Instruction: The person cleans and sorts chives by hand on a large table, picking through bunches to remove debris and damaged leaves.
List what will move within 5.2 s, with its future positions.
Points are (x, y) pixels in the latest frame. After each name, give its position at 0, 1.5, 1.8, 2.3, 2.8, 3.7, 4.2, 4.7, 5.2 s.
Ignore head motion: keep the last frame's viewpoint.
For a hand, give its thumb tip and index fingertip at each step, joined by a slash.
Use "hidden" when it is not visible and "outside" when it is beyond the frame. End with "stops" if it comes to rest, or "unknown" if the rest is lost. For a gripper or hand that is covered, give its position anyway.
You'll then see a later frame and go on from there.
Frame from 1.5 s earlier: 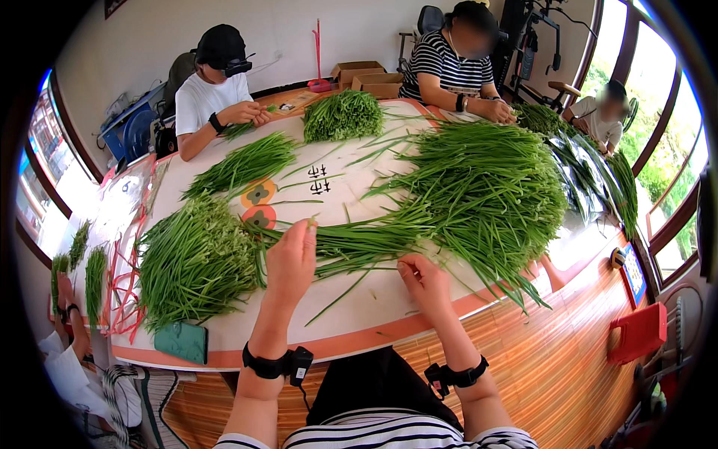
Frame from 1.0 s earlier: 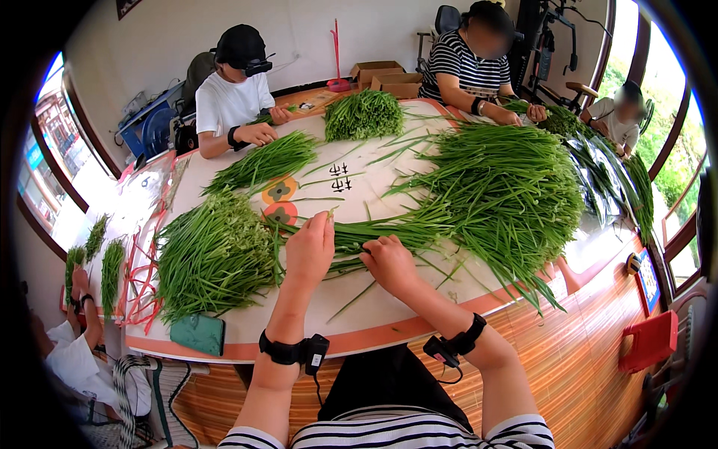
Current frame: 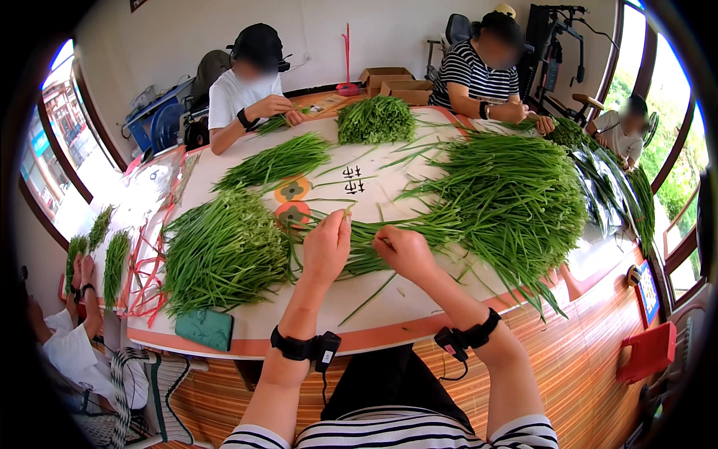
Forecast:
small bunch of flowering chives: (322, 241) (344, 263) (347, 270) (345, 271) (345, 270) (352, 271) (355, 270) (350, 274) (344, 268)
left hand: (348, 220)/(345, 214) (391, 248)/(391, 241) (402, 266)/(401, 264) (401, 266)/(397, 267) (399, 261)/(395, 262) (409, 258)/(403, 257) (410, 261)/(408, 260) (402, 266)/(395, 266) (385, 248)/(384, 248)
right hand: (376, 243)/(384, 242) (419, 261)/(416, 264) (422, 251)/(420, 253) (411, 260)/(406, 255) (430, 259)/(428, 260) (430, 270)/(429, 266) (423, 264)/(424, 262) (426, 259)/(427, 257) (423, 275)/(426, 269)

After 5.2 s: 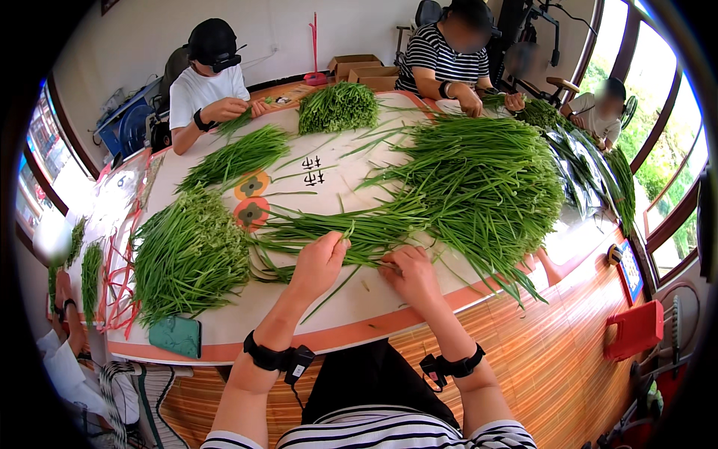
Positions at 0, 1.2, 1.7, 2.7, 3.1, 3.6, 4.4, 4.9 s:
left hand: (344, 242)/(343, 241) (357, 252)/(357, 249) (359, 255)/(360, 249) (356, 253)/(353, 262) (363, 257)/(360, 260) (362, 259)/(361, 267) (357, 254)/(353, 258) (358, 258)/(356, 268)
right hand: (388, 266)/(389, 260) (376, 260)/(378, 252) (376, 258)/(377, 253) (368, 257)/(367, 251) (373, 255)/(372, 252) (374, 260)/(375, 255) (373, 256)/(372, 252) (371, 254)/(370, 248)

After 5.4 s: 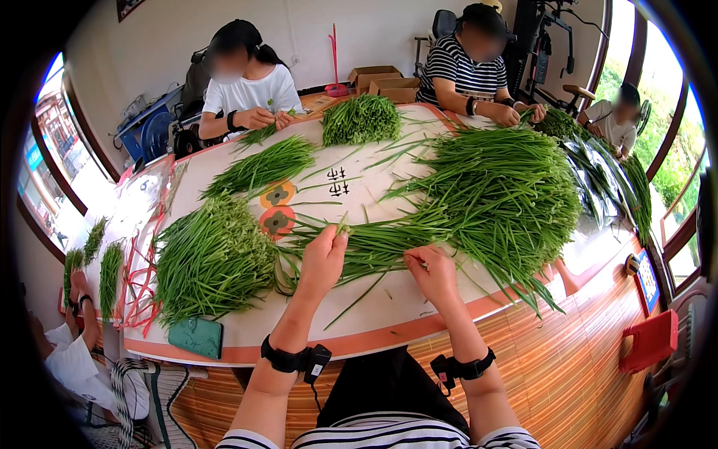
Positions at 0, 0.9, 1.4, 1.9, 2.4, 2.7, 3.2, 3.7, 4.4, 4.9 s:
small bunch of flowering chives: (310, 260) (323, 278) (326, 282) (322, 282) (321, 280) (325, 282) (323, 281) (322, 280) (322, 275) (329, 284)
left hand: (343, 233)/(341, 238) (375, 260)/(370, 259) (380, 268)/(373, 271) (373, 262)/(365, 266) (371, 254)/(369, 256) (377, 259)/(370, 259) (371, 257)/(365, 257) (371, 253)/(363, 255) (378, 261)/(379, 250) (384, 272)/(377, 274)
right hand: (408, 260)/(409, 255) (395, 269)/(397, 263) (388, 271)/(390, 266) (403, 262)/(406, 257) (399, 272)/(399, 265) (395, 267)/(395, 264) (400, 272)/(402, 267) (405, 275)/(411, 272) (392, 294)/(398, 288) (394, 278)/(402, 274)

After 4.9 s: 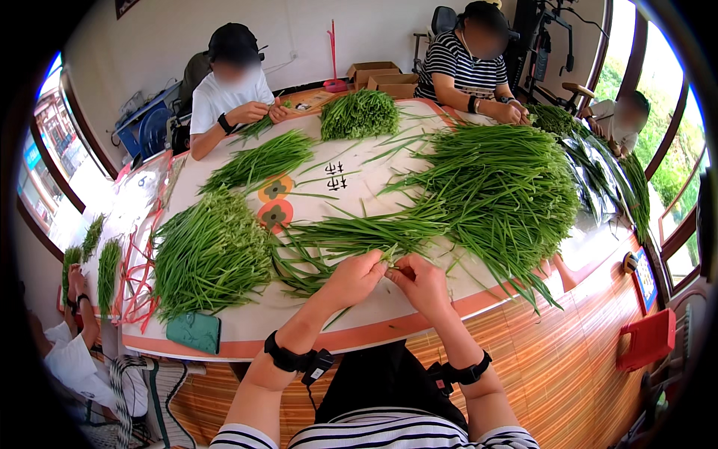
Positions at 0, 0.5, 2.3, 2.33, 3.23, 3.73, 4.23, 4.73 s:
left hand: (383, 265)/(375, 268) (380, 260)/(373, 257) (383, 266)/(383, 259) (383, 266)/(382, 259) (380, 274)/(384, 262) (378, 265)/(378, 254) (377, 252)/(371, 249) (368, 241)/(364, 240)
right hand: (393, 272)/(401, 268) (396, 258)/(398, 254) (388, 274)/(393, 271) (388, 274)/(393, 270) (395, 269)/(399, 265) (393, 260)/(392, 259) (387, 281)/(388, 278) (381, 279)/(383, 276)

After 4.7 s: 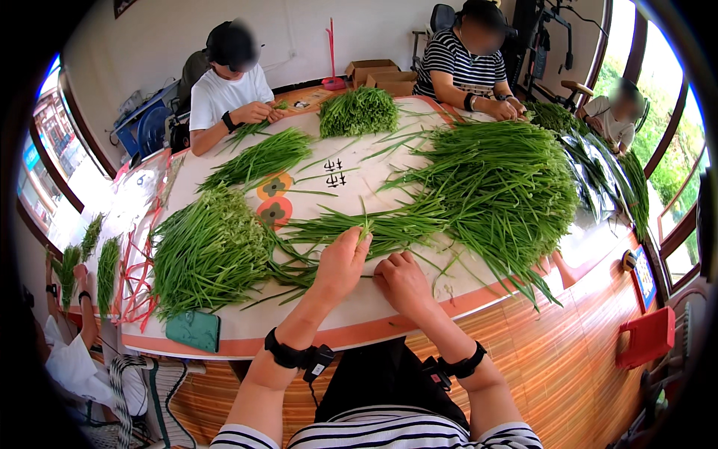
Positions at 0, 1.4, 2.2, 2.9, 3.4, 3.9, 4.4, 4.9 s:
small bunch of flowering chives: (317, 269) (314, 262) (302, 259) (323, 273) (321, 272) (321, 272) (325, 274) (321, 269)
left hand: (367, 238)/(363, 237) (360, 234)/(365, 236) (338, 218)/(342, 220) (384, 263)/(378, 265) (380, 257)/(375, 257) (379, 256)/(373, 256) (384, 265)/(377, 265) (377, 251)/(375, 246)
right hand: (380, 276)/(382, 273) (372, 257)/(369, 257) (406, 276)/(403, 274) (395, 263)/(396, 261) (405, 253)/(406, 248) (399, 262)/(399, 256) (402, 255)/(403, 252) (410, 259)/(412, 257)

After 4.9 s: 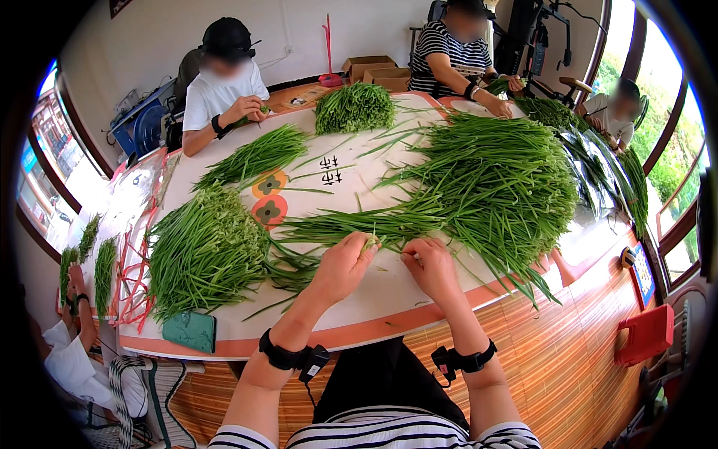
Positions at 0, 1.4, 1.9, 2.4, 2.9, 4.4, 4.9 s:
left hand: (373, 250)/(371, 244) (379, 261)/(367, 259) (379, 262)/(372, 259) (383, 269)/(386, 274) (386, 283)/(387, 289) (365, 242)/(368, 247) (344, 252)/(348, 252)
right hand: (406, 257)/(408, 255) (433, 263)/(438, 258) (425, 277)/(430, 274) (379, 305)/(381, 301) (398, 268)/(394, 253) (415, 289)/(414, 289) (399, 336)/(394, 333)

